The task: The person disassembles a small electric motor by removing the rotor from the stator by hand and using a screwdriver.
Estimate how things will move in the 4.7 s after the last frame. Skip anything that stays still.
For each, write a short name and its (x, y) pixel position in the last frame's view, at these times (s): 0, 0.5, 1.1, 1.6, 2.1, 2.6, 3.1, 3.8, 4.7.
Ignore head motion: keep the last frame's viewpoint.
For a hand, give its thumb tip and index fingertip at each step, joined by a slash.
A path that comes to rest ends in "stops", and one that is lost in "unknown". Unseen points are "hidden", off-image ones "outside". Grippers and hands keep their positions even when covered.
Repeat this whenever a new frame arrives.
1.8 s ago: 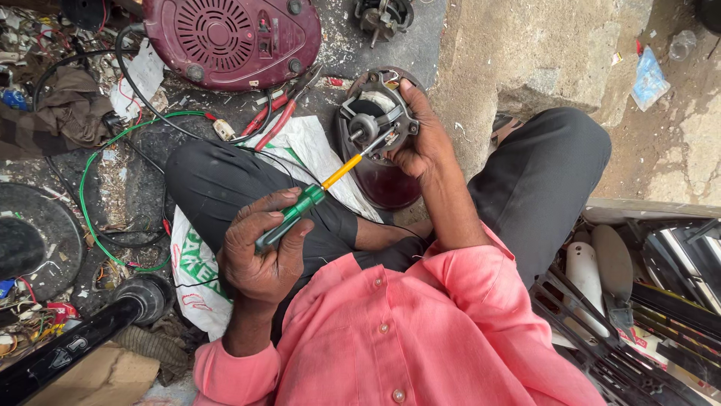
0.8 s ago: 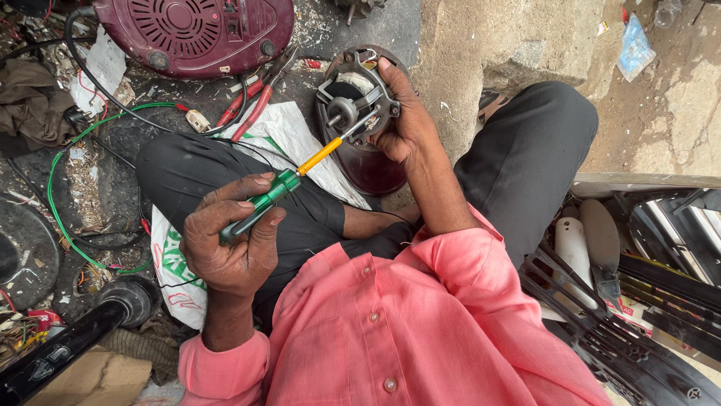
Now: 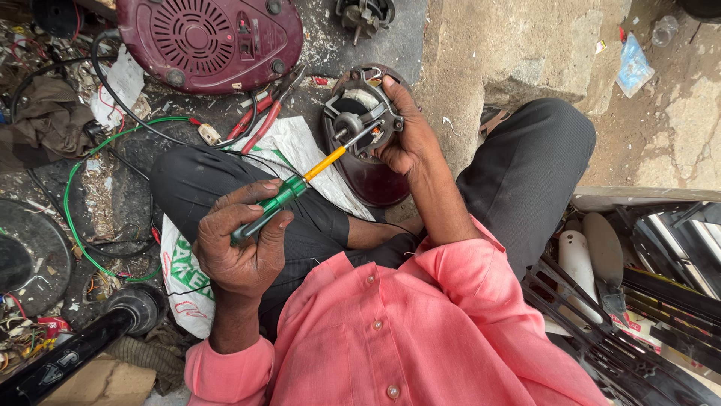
green and yellow screwdriver: (306, 178) (309, 180) (306, 174) (304, 168) (295, 180) (296, 185) (292, 176) (303, 170) (294, 154)
left hand: (292, 212)/(251, 207) (293, 214)/(254, 207) (279, 208)/(262, 200) (280, 196)/(257, 184) (288, 198)/(268, 180) (290, 193)/(265, 190) (268, 190)/(243, 173) (286, 213)/(263, 191) (290, 170)/(226, 117)
right hand: (391, 81)/(368, 93) (390, 81)/(367, 92) (389, 84)/(367, 94) (388, 82)/(363, 90) (383, 83)/(366, 88) (379, 86)/(359, 90) (381, 83)/(359, 87) (385, 79)/(357, 86) (374, 78)/(349, 82)

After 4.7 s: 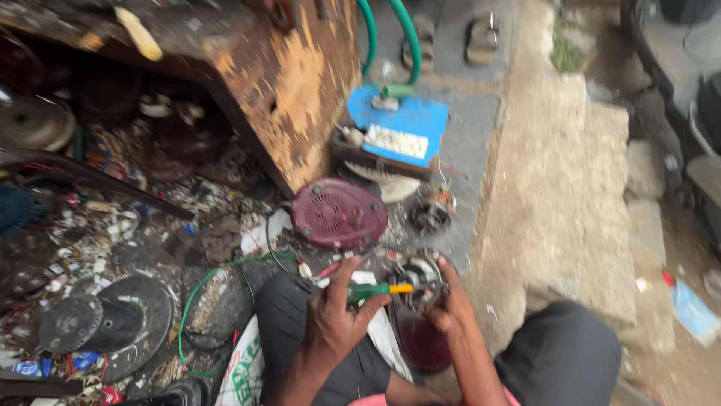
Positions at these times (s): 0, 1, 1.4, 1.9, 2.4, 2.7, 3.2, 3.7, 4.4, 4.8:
green and yellow screwdriver: (389, 289) (391, 300) (390, 296) (388, 298) (381, 297) (322, 273) (381, 302) (371, 331) stops
small electric motor with white winding: (418, 280) (427, 284) (425, 282) (423, 280) (424, 277) (420, 263) (428, 275) (420, 281) stops
left hand: (383, 298)/(360, 258) (376, 302)/(355, 267) (377, 303)/(356, 268) (373, 305)/(349, 269) (366, 303)/(341, 278) (295, 301)/(266, 291) (377, 313)/(375, 305) (442, 303)/(437, 285) (447, 310)/(446, 289) (449, 316)/(447, 290)
right hand: (443, 258)/(423, 258) (448, 262)/(423, 260) (448, 260)/(424, 259) (447, 260)/(424, 258) (446, 254)/(421, 251) (447, 241)/(424, 240) (455, 255)/(434, 257) (444, 268)/(426, 261) (448, 272)/(433, 266) (449, 274)/(433, 266)

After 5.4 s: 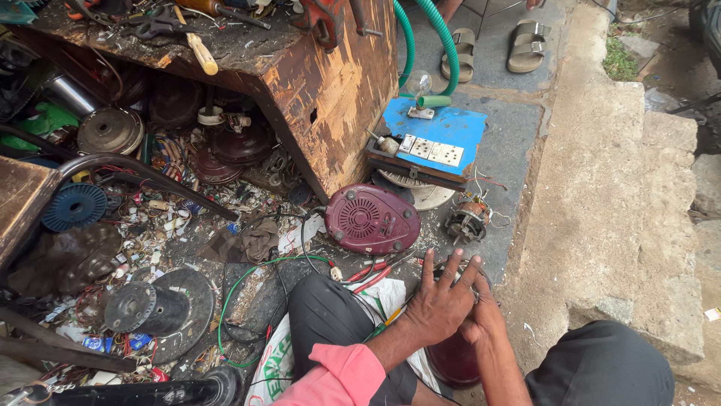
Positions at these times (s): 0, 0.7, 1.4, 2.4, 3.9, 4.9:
small electric motor with white winding: (453, 282) (456, 283) (438, 282) stops
left hand: (466, 308)/(466, 293) (464, 303)/(469, 289) (344, 275)/(305, 265) (446, 285)/(454, 285) (389, 205)/(416, 165) (381, 228)/(346, 253)
right hand: (477, 275)/(461, 270) (472, 272)/(454, 272) (462, 264)/(446, 265) stops

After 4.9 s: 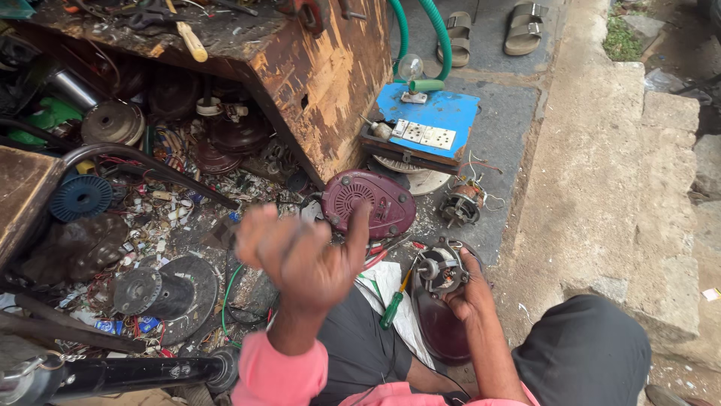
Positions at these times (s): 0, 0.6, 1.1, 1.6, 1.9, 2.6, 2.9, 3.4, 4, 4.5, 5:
left hand: (365, 206)/(325, 229) (389, 304)/(386, 281) (348, 279)/(362, 264) (388, 287)/(381, 271) (444, 285)/(447, 275) (453, 282)/(449, 271) (454, 285)/(452, 275) (457, 284)/(451, 275) (453, 288)/(450, 278) (456, 290)/(452, 274) (457, 283)/(454, 270)

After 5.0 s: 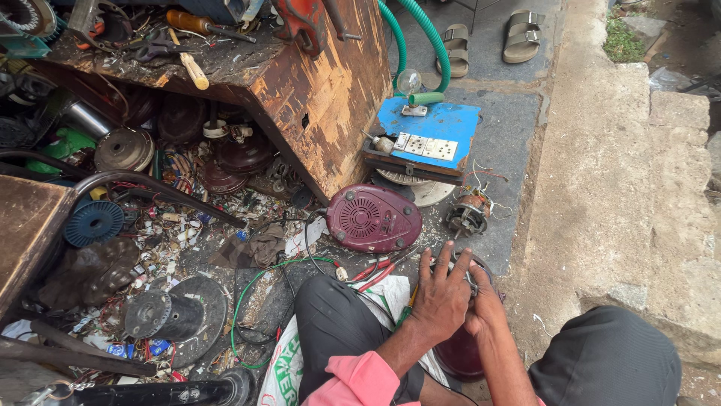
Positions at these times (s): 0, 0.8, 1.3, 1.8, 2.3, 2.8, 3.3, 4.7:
left hand: (464, 293)/(460, 279) (466, 291)/(460, 277) (467, 292)/(463, 272) (462, 295)/(455, 283) (463, 296)/(458, 292) (455, 301)/(453, 296) (457, 302)/(455, 296) (447, 267)/(460, 274)
right hand: (471, 264)/(455, 263) (471, 262)/(455, 258) (470, 264)/(456, 259) (466, 262)/(454, 261) (468, 263)/(455, 262) (467, 261)/(456, 262) (467, 264)/(452, 268) (487, 269)/(477, 271)

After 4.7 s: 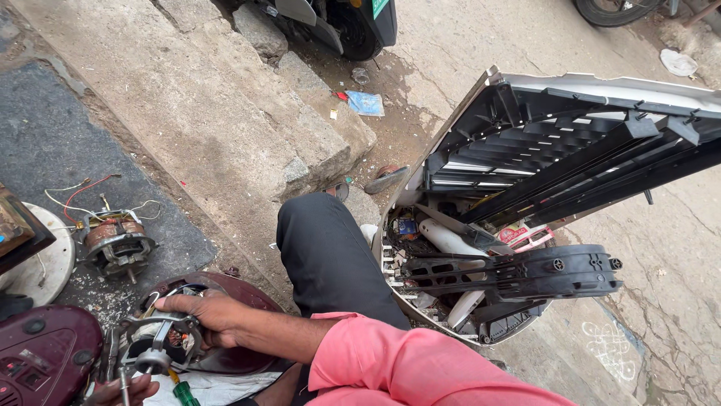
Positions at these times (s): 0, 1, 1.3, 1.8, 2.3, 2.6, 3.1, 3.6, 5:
green and yellow screwdriver: (178, 382) (178, 382) (178, 382) (178, 382) (178, 382) (178, 382) (148, 404) outside outside
small electric motor with white winding: (155, 341) (170, 337) (166, 343) (178, 339) (166, 338) (164, 336) (178, 314) (178, 315) (160, 342)
long thin metal bolt: (124, 386) outside outside hidden hidden hidden hidden hidden hidden
left hand: (128, 348)/(154, 331) outside outside outside outside (69, 396)/(57, 389) outside outside outside
right hand: (161, 306)/(160, 313) (167, 300)/(159, 317) (160, 301)/(154, 317) (174, 299)/(170, 312) (161, 298)/(156, 306) (164, 294)/(156, 305) (190, 279)/(159, 297) (185, 275)/(155, 293) (165, 315)/(150, 317)

